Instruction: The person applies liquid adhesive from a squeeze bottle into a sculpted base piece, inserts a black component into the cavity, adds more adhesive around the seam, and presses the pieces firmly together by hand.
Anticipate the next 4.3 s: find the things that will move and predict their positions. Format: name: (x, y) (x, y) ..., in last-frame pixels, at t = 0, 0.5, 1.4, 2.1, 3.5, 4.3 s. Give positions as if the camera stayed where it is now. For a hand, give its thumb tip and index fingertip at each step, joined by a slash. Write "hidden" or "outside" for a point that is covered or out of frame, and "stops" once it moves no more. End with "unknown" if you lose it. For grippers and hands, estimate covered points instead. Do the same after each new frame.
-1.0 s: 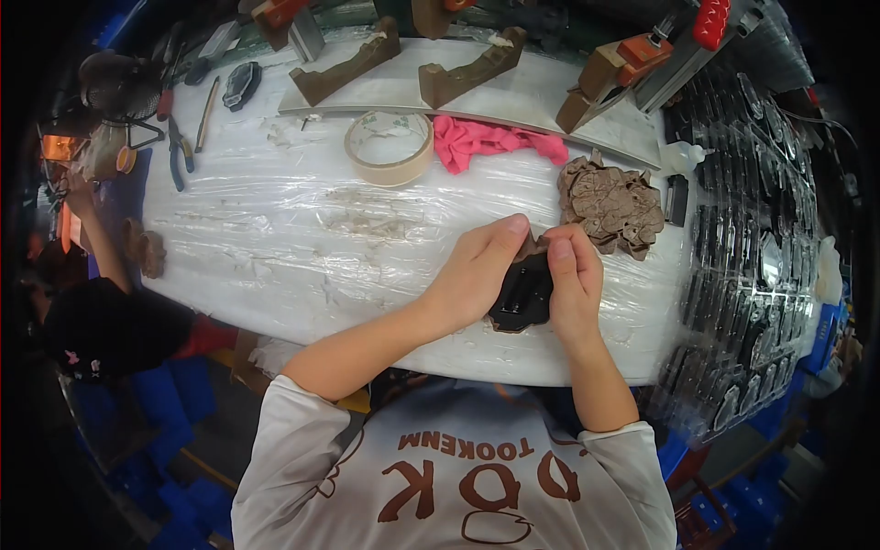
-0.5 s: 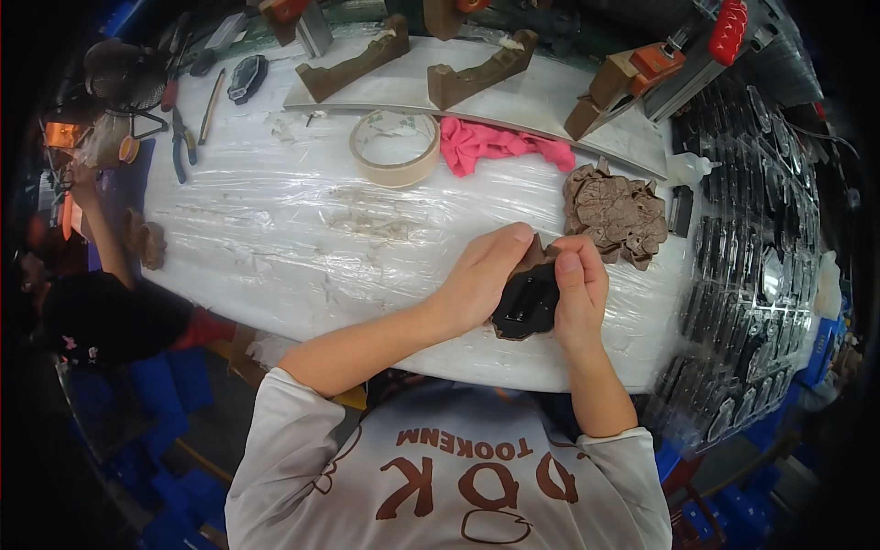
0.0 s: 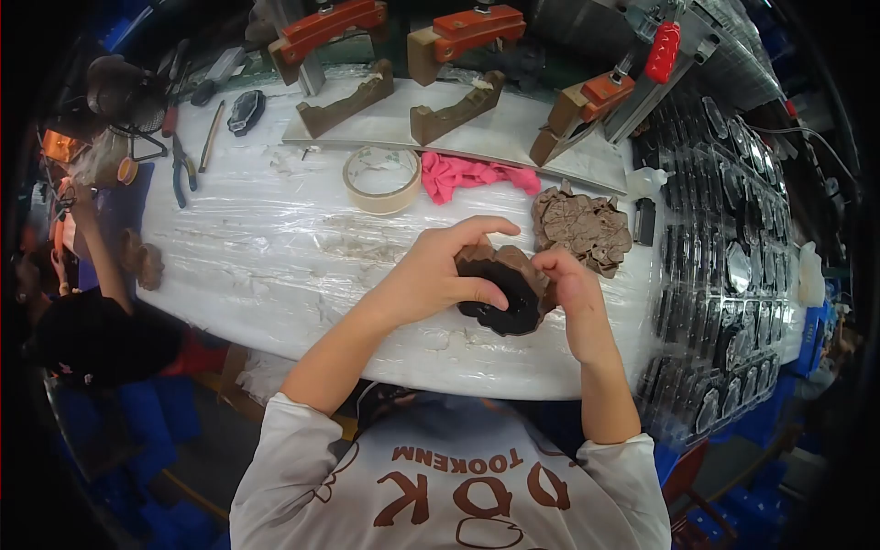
brown sculpted base with black insert: (503, 291) (467, 281) (464, 288) (444, 298) (446, 317) (507, 273)
left hand: (500, 296)/(509, 243) (468, 214)/(477, 238) (476, 218)/(469, 266) (480, 244)/(455, 262) (489, 272)/(463, 286) (485, 246)/(493, 272)
right hand: (560, 272)/(538, 271) (479, 309)/(489, 299) (456, 341)/(467, 324) (448, 330)/(452, 311) (443, 357)/(431, 300) (557, 277)/(482, 282)

